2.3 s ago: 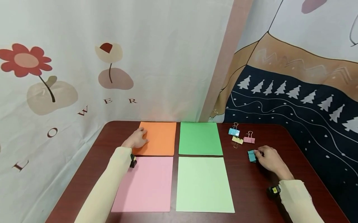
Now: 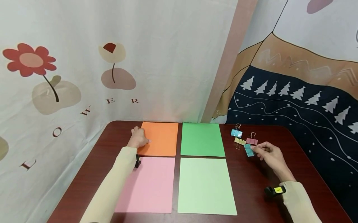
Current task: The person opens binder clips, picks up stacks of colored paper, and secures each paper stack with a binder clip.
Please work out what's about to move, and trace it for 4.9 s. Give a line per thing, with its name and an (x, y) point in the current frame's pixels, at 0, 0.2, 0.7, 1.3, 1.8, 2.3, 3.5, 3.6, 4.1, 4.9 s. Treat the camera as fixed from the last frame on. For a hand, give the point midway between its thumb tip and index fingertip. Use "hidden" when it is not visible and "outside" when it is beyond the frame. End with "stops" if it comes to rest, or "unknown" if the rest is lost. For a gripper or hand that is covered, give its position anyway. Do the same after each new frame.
orange paper stack: (158, 139) (158, 139) (158, 139) (158, 138) (158, 136) (158, 135) (168, 134) (170, 134) (178, 137) (185, 141)
teal binder clip: (249, 150) (248, 148) (246, 146) (243, 144) (242, 142) (242, 141) (233, 137) (232, 137) (224, 136) (217, 138)
left hand: (142, 138) (141, 138) (140, 138) (141, 138) (140, 136) (141, 133) (152, 134) (154, 135) (163, 138) (170, 141)
right hand: (250, 147) (250, 146) (247, 145) (244, 142) (243, 140) (242, 139) (235, 135) (234, 136) (226, 135) (218, 138)

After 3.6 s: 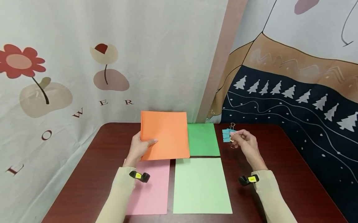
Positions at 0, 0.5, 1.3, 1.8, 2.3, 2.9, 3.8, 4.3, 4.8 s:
orange paper stack: (164, 135) (173, 138) (180, 141) (181, 142) (183, 143) (183, 143) (165, 139) (157, 136) (151, 136)
teal binder clip: (226, 136) (218, 136) (211, 137) (209, 139) (208, 139) (206, 140) (187, 137) (178, 133) (170, 132)
left hand: (149, 136) (158, 139) (165, 141) (166, 142) (167, 143) (166, 142) (145, 136) (138, 134) (131, 133)
right hand: (228, 135) (220, 134) (213, 137) (211, 138) (210, 139) (207, 140) (187, 137) (178, 133) (171, 131)

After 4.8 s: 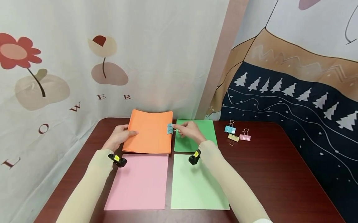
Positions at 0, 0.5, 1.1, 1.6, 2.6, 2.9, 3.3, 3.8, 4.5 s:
left hand: (130, 129) (125, 129) (125, 135) (124, 137) (126, 133) (128, 138) (131, 150) (132, 165) (130, 171)
right hand: (170, 128) (166, 129) (164, 131) (164, 132) (176, 126) (187, 126) (200, 126) (217, 127) (240, 128)

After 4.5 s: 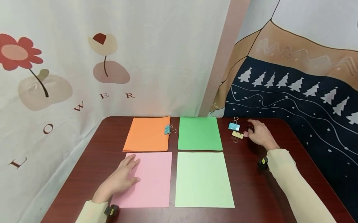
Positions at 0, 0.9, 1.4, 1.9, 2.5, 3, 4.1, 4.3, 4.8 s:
pink binder clip: (247, 134) (248, 135) (247, 135) (247, 136) (246, 133) (245, 132) (240, 132) stops
right hand: (245, 125) (247, 129) (247, 129) (248, 131) (245, 130) (247, 129) (241, 130) stops

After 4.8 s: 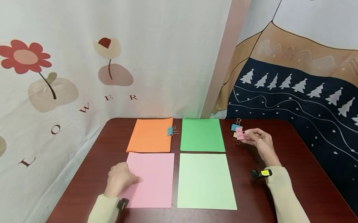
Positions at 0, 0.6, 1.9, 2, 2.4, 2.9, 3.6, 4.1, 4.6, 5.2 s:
pink paper stack: (146, 180) (146, 179) (149, 168) (149, 165) (153, 157) (153, 153) (163, 142) (168, 140) (171, 141) (172, 142)
pink binder clip: (239, 133) (237, 135) (232, 133) (231, 133) (227, 132) (224, 132) (219, 130) (211, 131) (207, 132) (204, 134)
left hand: (129, 177) (127, 175) (131, 163) (131, 161) (136, 155) (136, 151) (146, 141) (151, 138) (154, 139) (155, 140)
right hand: (241, 131) (239, 133) (234, 131) (234, 131) (230, 130) (226, 130) (220, 128) (213, 130) (209, 131) (206, 134)

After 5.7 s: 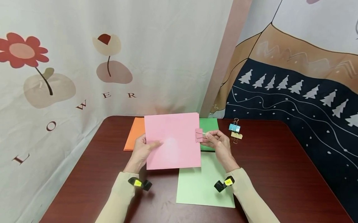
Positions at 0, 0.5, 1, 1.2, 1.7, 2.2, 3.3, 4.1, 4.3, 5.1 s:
pink paper stack: (173, 141) (172, 142) (166, 148) (161, 152) (148, 162) (141, 171) (137, 179) stops
pink binder clip: (199, 135) (196, 136) (189, 142) (185, 146) (172, 158) (166, 165) (161, 173) stops
left hand: (155, 139) (155, 139) (147, 144) (143, 148) (128, 156) (121, 163) (111, 173) (113, 165) (117, 159) (144, 144)
right hand: (201, 134) (199, 135) (191, 142) (186, 145) (172, 159) (165, 167) (159, 175) (163, 168) (168, 160) (199, 144)

